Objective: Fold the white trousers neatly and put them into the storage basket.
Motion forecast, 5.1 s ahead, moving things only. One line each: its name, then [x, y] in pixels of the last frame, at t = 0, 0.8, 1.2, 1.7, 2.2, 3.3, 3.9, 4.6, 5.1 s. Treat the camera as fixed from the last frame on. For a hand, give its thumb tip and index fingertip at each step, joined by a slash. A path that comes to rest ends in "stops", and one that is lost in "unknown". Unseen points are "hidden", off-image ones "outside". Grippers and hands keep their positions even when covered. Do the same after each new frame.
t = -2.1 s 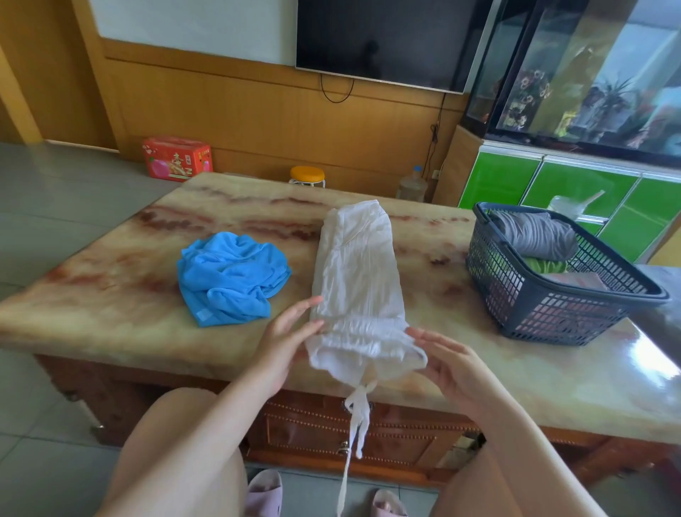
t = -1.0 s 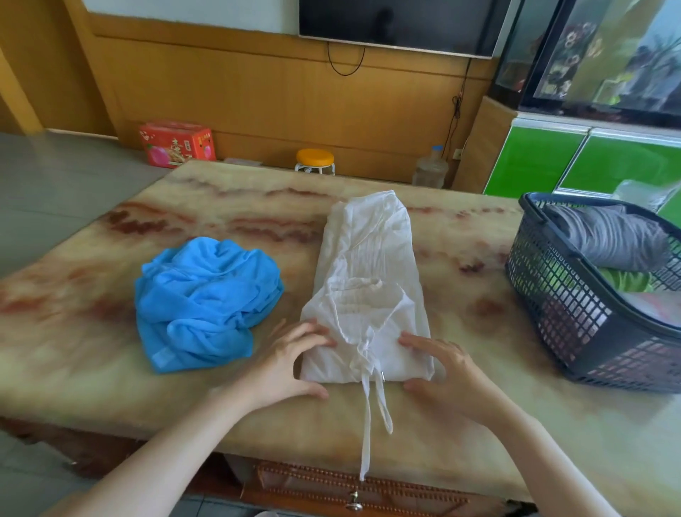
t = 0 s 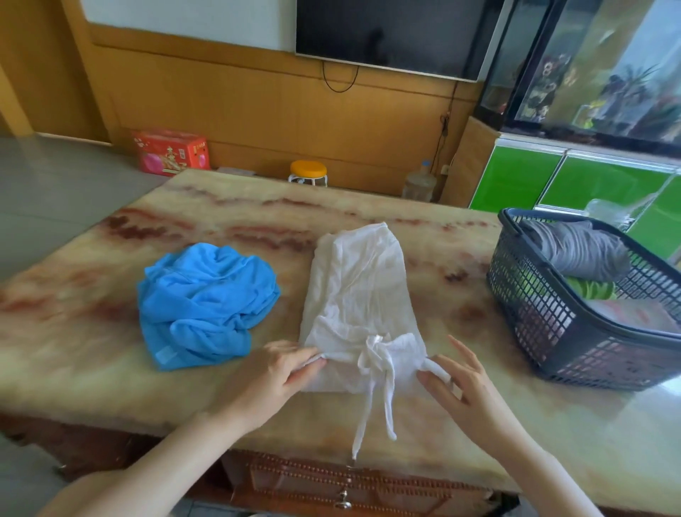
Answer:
white trousers: [361, 309] [359, 325] [360, 323] [362, 344] [360, 344] [362, 354] [361, 351] [361, 348] [391, 324]
left hand: [323, 358]/[323, 368] [337, 404]/[348, 357] [323, 397]/[332, 353] [325, 347]/[307, 333] [316, 360]/[322, 312] [321, 327]/[280, 285] [335, 370]/[342, 337] [330, 347]/[333, 317] [348, 331]/[350, 290]
right hand: [424, 372]/[416, 380] [408, 351]/[407, 325] [399, 405]/[399, 353] [397, 351]/[406, 350] [404, 378]/[391, 353] [408, 331]/[423, 306] [400, 365]/[395, 332] [397, 342]/[395, 323] [425, 323]/[426, 292]

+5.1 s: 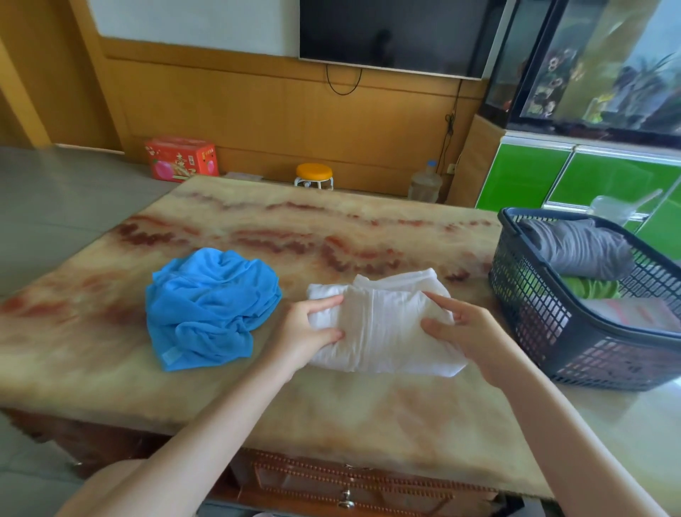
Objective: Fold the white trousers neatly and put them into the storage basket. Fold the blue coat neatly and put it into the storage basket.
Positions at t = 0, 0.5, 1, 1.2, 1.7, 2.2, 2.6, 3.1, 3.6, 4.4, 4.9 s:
white trousers: [385, 325] [480, 280] [611, 265] [602, 278] [590, 296] [592, 290] [591, 291] [581, 280] stops
blue hooded coat: [209, 306] [209, 306] [209, 306] [209, 306] [209, 306] [209, 306] [209, 306] [209, 306] [227, 307] [276, 305] [301, 324]
left hand: [344, 332]/[346, 292] [446, 281]/[441, 239] [589, 255]/[573, 225] [566, 258]/[557, 244] [590, 287]/[551, 266] [598, 297]/[573, 249] [595, 296]/[573, 254] [454, 243]/[439, 214] [226, 325]/[213, 296] [215, 308]/[209, 285] [268, 296]/[262, 275]
right hand: [419, 323]/[421, 293] [534, 275]/[533, 241] [669, 260]/[662, 237] [642, 270]/[643, 255] [614, 276]/[605, 274] [621, 289]/[618, 257] [619, 296]/[617, 258] [526, 243]/[522, 217] [307, 324]/[306, 304] [391, 266]/[390, 265] [359, 320]/[364, 310]

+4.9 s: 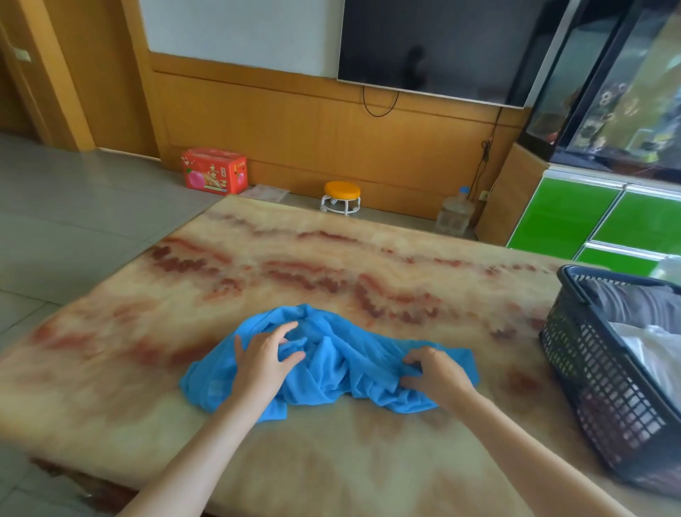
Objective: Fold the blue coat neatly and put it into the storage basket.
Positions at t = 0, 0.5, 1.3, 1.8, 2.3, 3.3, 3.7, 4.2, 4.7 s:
blue hooded coat: [325, 360] [328, 339] [345, 359] [344, 366] [358, 362] [351, 360] [341, 354] [339, 351] [354, 361]
left hand: [302, 349]/[296, 324] [309, 275]/[308, 266] [400, 404]/[407, 397] [355, 366]/[355, 349] [359, 374]/[360, 360] [340, 293]/[338, 304] [292, 244]/[275, 241] [308, 348]/[309, 324] [300, 352]/[303, 334]
right hand: [398, 383]/[402, 369] [421, 256]/[433, 238] [488, 426]/[478, 386] [373, 420]/[378, 360] [565, 499]/[547, 455] [386, 402]/[383, 389] [396, 410]/[399, 407] [373, 403]/[373, 407] [399, 433]/[391, 416]

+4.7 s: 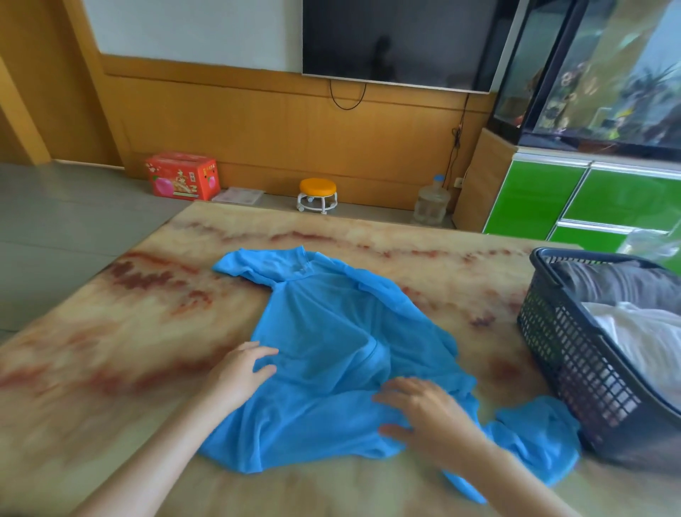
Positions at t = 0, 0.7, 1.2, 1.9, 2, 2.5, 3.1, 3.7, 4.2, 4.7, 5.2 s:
blue hooded coat: [338, 362] [341, 369] [350, 385] [345, 399] [346, 398] [333, 417] [338, 421] [341, 427] [339, 438] [327, 483] [330, 492]
left hand: [275, 363]/[277, 343] [244, 407]/[241, 414] [264, 449]/[274, 445] [246, 469]/[249, 473] [243, 461]/[244, 471] [178, 415]/[195, 418] [164, 506]/[144, 480] outside outside outside outside
right hand: [381, 439]/[373, 420] [394, 429]/[391, 435] [391, 437]/[385, 412] outside/[380, 467] outside/[375, 482] [440, 438]/[429, 435] [371, 509]/[362, 494] outside outside outside/[517, 511] outside

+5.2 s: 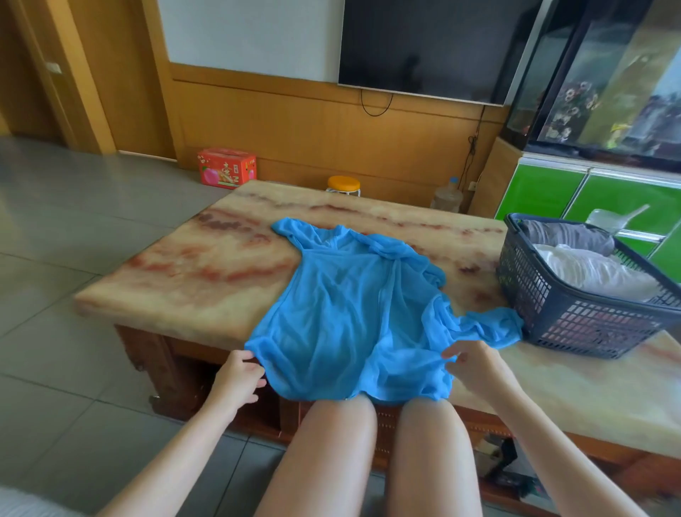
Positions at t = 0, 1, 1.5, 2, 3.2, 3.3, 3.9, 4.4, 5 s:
blue hooded coat: [356, 314] [360, 303] [352, 298] [349, 306] [365, 306] [365, 305] [364, 297] [361, 284] [367, 292]
left hand: [259, 367]/[257, 356] [342, 305]/[331, 286] [317, 257]/[316, 257] [330, 261]/[323, 249] [380, 284]/[378, 267] [380, 284]/[378, 267] [380, 280]/[378, 266] stops
right hand: [449, 365]/[441, 362] [375, 304]/[380, 287] [360, 269]/[356, 271] [348, 254]/[354, 247] [397, 255]/[402, 252] [397, 249]/[407, 247] [418, 245]/[421, 247] [436, 185]/[445, 161] [427, 283]/[435, 284]

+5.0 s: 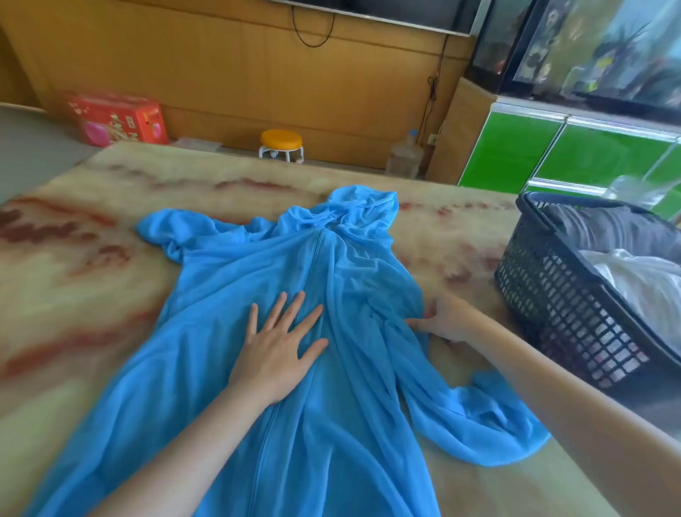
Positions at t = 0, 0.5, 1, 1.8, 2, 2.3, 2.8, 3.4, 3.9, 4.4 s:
blue hooded coat: [303, 352] [303, 359] [302, 363] [297, 369] [295, 372] [295, 371] [294, 373] [301, 380] [300, 396] [330, 419]
left hand: [325, 340]/[323, 299] [328, 340]/[323, 297] [326, 327]/[321, 291] [392, 379]/[367, 318] [376, 361]/[365, 319] [396, 385]/[384, 344] [392, 412]/[374, 356] [397, 435]/[372, 367] outside/[370, 447] outside
right hand: [403, 321]/[417, 322] [399, 311]/[417, 316] [468, 253]/[463, 238] [494, 280]/[481, 255] [448, 316]/[429, 298] [444, 343]/[452, 360] [476, 313]/[481, 317] [456, 371]/[465, 364] [435, 427]/[454, 440] [520, 449]/[550, 449]

